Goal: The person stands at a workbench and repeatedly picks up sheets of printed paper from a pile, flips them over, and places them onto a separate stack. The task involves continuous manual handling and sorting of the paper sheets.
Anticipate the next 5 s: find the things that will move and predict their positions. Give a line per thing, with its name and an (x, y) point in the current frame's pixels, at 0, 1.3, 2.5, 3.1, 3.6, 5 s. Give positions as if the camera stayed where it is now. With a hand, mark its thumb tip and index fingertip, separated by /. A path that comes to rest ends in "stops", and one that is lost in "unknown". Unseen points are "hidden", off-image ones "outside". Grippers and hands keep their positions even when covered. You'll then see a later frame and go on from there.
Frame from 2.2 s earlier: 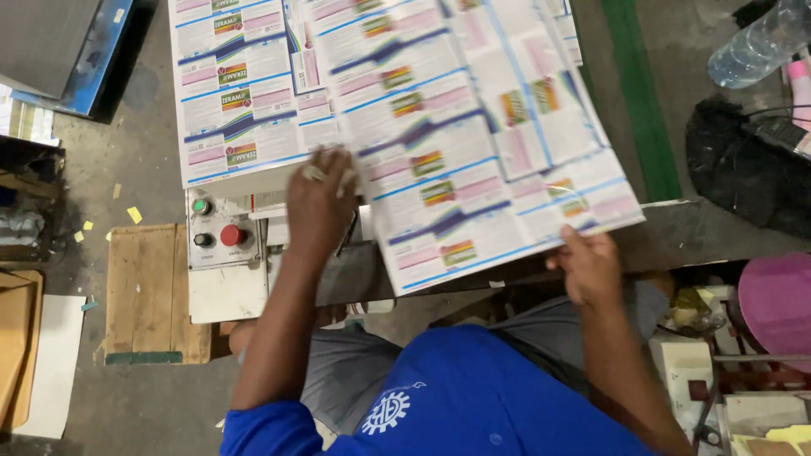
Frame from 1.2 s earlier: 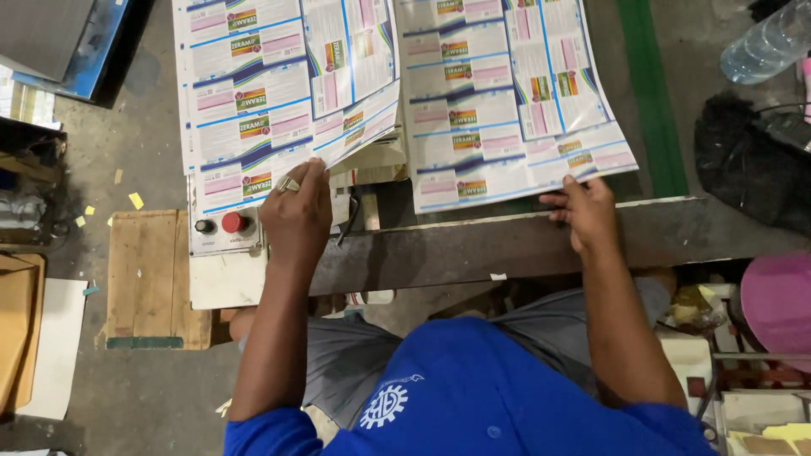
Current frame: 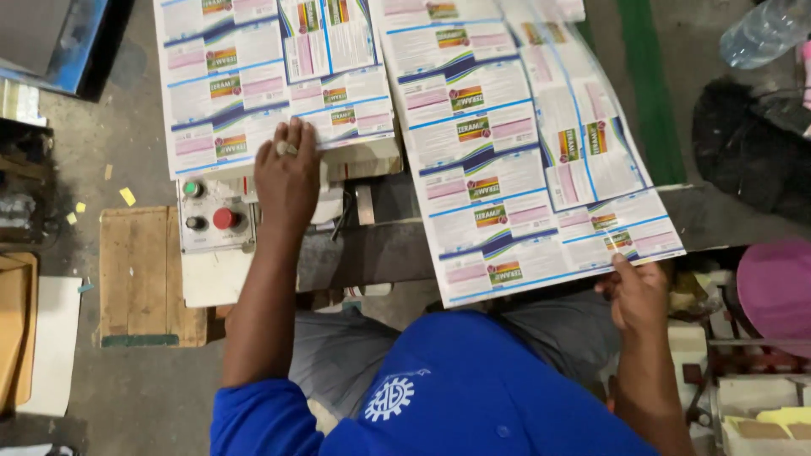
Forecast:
printed label sheet: (520, 139) (508, 22) hidden hidden hidden hidden
printed label sheet: (272, 57) (332, 108) (513, 129) (537, 35) (537, 35) hidden
printed label sheet: hidden (178, 71) (276, 70) (295, 85) (399, 120) (494, 54)
printed label sheet: hidden hidden hidden (195, 72) (195, 72) (269, 59)
left hand: (320, 152)/(304, 124) (435, 226)/(432, 201) (296, 157)/(296, 144) (350, 197)/(349, 177) (387, 198)/(390, 173) (301, 161)/(307, 154)
right hand: (616, 256)/(616, 247) (472, 220)/(464, 202) (587, 232)/(585, 221) (527, 203)/(524, 186) (523, 209)/(517, 198) (556, 157)/(554, 147)

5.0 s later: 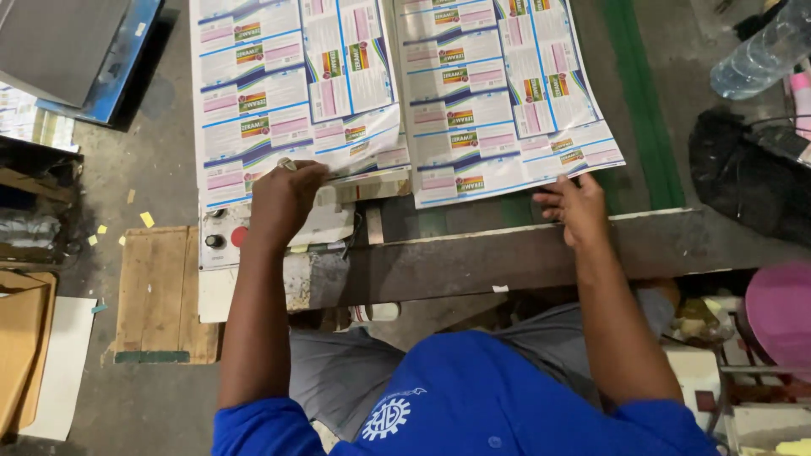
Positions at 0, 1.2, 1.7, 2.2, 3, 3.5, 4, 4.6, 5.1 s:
printed label sheet: (501, 82) (504, 0) hidden hidden hidden hidden hidden hidden hidden
printed label sheet: (298, 82) (378, 114) (529, 127) (499, 62) (482, 1) (482, 1) hidden hidden hidden
printed label sheet: hidden (221, 96) (290, 86) (296, 84) (286, 75) (275, 74) (478, 69) (503, 2) outside
printed label sheet: hidden hidden hidden hidden hidden (351, 113) (351, 113) (304, 76) (269, 58)
left hand: (319, 177)/(324, 171) (440, 237)/(442, 206) (319, 185)/(321, 163) (328, 206)/(327, 186) (299, 174)/(300, 167) (273, 151)/(270, 146) (388, 202)/(374, 173) (337, 215)/(335, 202) (257, 166)/(264, 155)
right hand: (561, 179)/(559, 170) (482, 205)/(477, 202) (595, 229)/(591, 224) (545, 138)/(539, 134) (469, 198)/(459, 182) (461, 180)/(451, 164) (548, 170)/(547, 164) (561, 95)/(556, 92) (514, 94)/(512, 82)

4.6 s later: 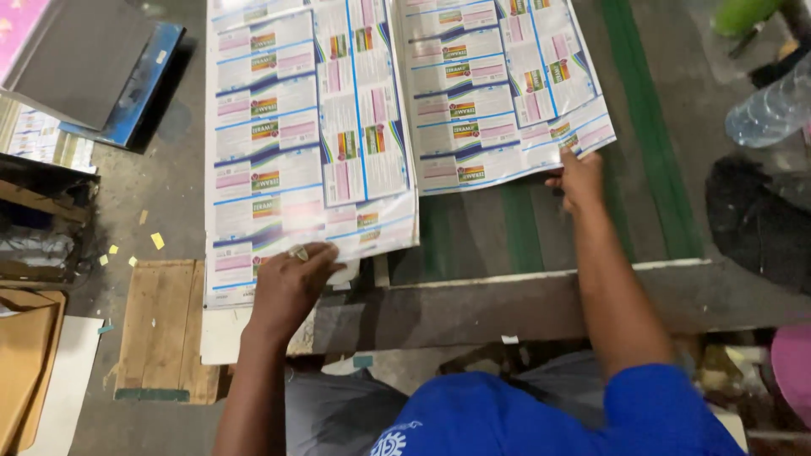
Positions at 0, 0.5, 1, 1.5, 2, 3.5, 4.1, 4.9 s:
printed label sheet: (504, 76) outside outside hidden hidden hidden hidden hidden
printed label sheet: (310, 133) (278, 116) (440, 130) (520, 148) (504, 69) hidden hidden hidden
printed label sheet: hidden (344, 150) (344, 150) (306, 143) (306, 153) (517, 144) (501, 73) hidden
printed label sheet: hidden hidden hidden hidden hidden (310, 148) (324, 154) (550, 180)
left hand: (335, 264)/(334, 251) (259, 216)/(266, 206) (409, 251)/(410, 229) (333, 246)/(334, 231) (346, 270)/(341, 255) (315, 238)/(314, 232) (362, 266)/(362, 251) (349, 226)/(328, 191)
right hand: (564, 148)/(559, 144) (517, 146)/(515, 134) (524, 217)/(523, 207) (579, 235)/(577, 229) (547, 141)/(545, 138) (586, 227)/(584, 220) (521, 207)/(518, 192) (632, 288)/(634, 276)

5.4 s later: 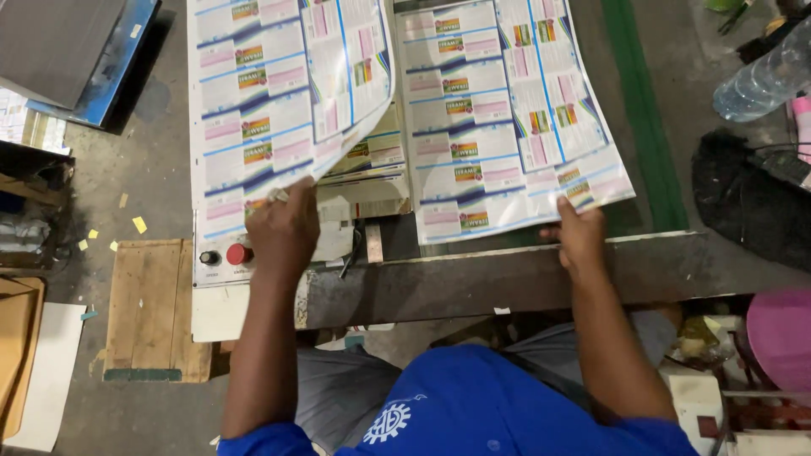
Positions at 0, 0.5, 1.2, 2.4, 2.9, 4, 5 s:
printed label sheet: (509, 114) (502, 58) hidden hidden hidden hidden hidden
printed label sheet: (298, 101) (317, 114) (503, 145) (538, 53) (538, 53) hidden hidden
printed label sheet: hidden (198, 110) (198, 110) (348, 130) (475, 146) (506, 98) (568, 41)
printed label sheet: hidden hidden hidden (202, 97) (202, 97) (304, 90) (497, 152)
left hand: (311, 186)/(310, 185) (367, 235)/(367, 217) (356, 197)/(325, 157) (424, 248)/(422, 232) (359, 191)/(353, 170) (322, 204)/(326, 195) (372, 222)/(357, 185)
right hand: (562, 199)/(560, 190) (516, 201)/(515, 186) (598, 245)/(594, 235) (497, 232)/(492, 212) (581, 240)/(580, 228) (571, 201)/(566, 195) (602, 254)/(599, 248)

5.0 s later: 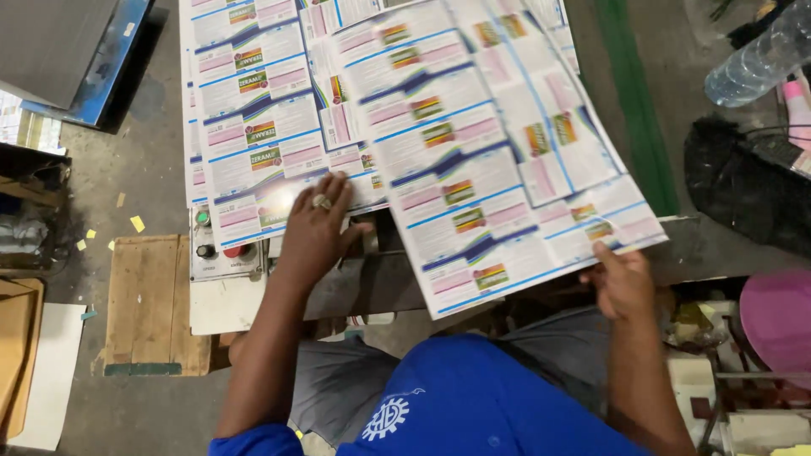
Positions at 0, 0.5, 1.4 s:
printed label sheet: (488, 146) (513, 157) (520, 65)
printed label sheet: (279, 114) (288, 112) (367, 136)
left hand: (365, 220)/(348, 183) (296, 195)/(293, 185) (442, 243)/(441, 218)
right hand: (596, 245)/(593, 239) (592, 259)/(589, 255) (476, 234)/(468, 216)

